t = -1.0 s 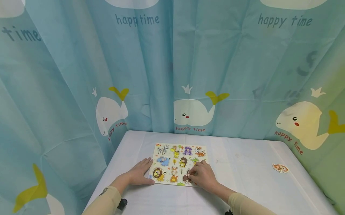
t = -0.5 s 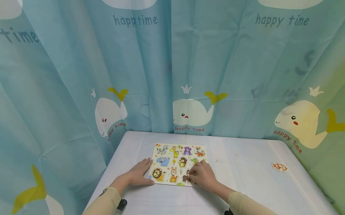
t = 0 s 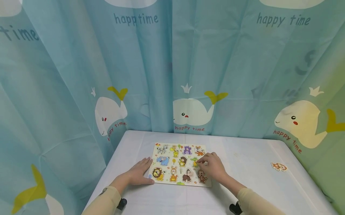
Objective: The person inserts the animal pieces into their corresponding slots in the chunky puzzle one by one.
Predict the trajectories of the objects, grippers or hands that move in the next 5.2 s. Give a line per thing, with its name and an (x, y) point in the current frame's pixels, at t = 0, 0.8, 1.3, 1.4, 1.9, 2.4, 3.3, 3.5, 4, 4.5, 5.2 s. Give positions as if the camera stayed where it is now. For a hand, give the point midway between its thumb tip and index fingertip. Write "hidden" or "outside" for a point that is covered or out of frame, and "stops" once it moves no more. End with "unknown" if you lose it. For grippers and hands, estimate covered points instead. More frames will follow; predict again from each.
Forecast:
right hand: (198, 165) (233, 155) (250, 158) (253, 158) (271, 164) (280, 169) (284, 172) stops

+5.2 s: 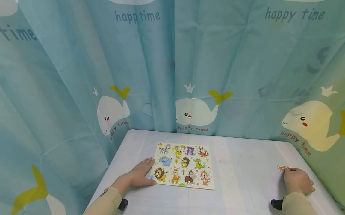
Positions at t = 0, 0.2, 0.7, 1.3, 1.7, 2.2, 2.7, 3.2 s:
orange monkey puzzle piece: (285, 169) (283, 167) (273, 161) (257, 156) (247, 155) (240, 154) (233, 155) (224, 158)
right hand: (291, 174) (290, 172) (277, 162) (261, 157) (250, 155) (243, 155) (234, 156) (225, 158)

